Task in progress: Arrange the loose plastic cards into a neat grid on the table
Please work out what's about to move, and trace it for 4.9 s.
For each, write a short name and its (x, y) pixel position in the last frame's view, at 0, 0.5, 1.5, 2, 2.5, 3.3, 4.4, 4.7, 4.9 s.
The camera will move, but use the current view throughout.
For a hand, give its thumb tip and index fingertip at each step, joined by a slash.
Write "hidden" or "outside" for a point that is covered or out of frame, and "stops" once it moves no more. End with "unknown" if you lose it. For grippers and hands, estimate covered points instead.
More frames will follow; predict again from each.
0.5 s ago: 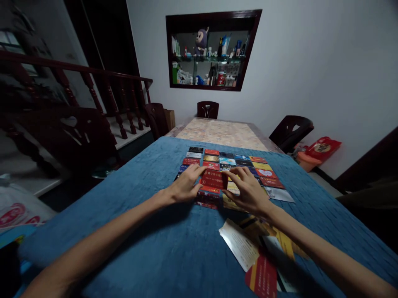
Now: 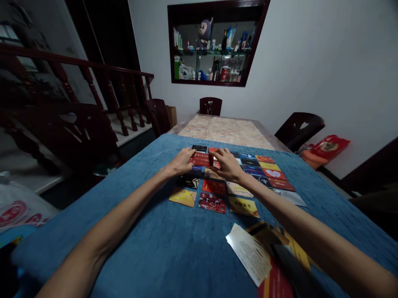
dark red plastic card: (201, 158) (196, 155) (194, 159) (194, 160) stops
left hand: (191, 163)/(197, 158) (191, 160)/(192, 156) (191, 163)/(191, 165) (192, 164)/(191, 164) (188, 163)/(190, 164) (189, 156)/(191, 158) (231, 205)/(233, 207) (243, 251)/(254, 246) (240, 258)/(256, 252)
right hand: (211, 167)/(209, 156) (205, 161)/(204, 155) (201, 164)/(201, 162) (201, 165)/(201, 163) (202, 165)/(201, 164) (212, 161)/(207, 161) (255, 200)/(252, 202) (260, 221)/(254, 222) (259, 235)/(253, 235)

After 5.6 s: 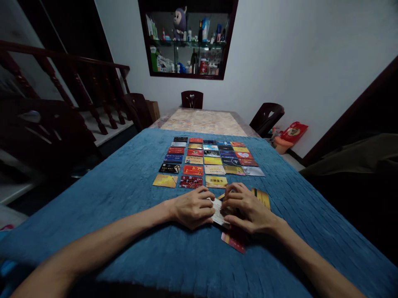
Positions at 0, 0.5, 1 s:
plastic card with silver-white printed back: (218, 212) (218, 203) (217, 200)
left hand: (213, 220)/(213, 216) (211, 203)/(216, 203) (205, 199)/(217, 194)
right hand: (225, 218)/(223, 214) (227, 206)/(219, 206) (229, 202)/(218, 197)

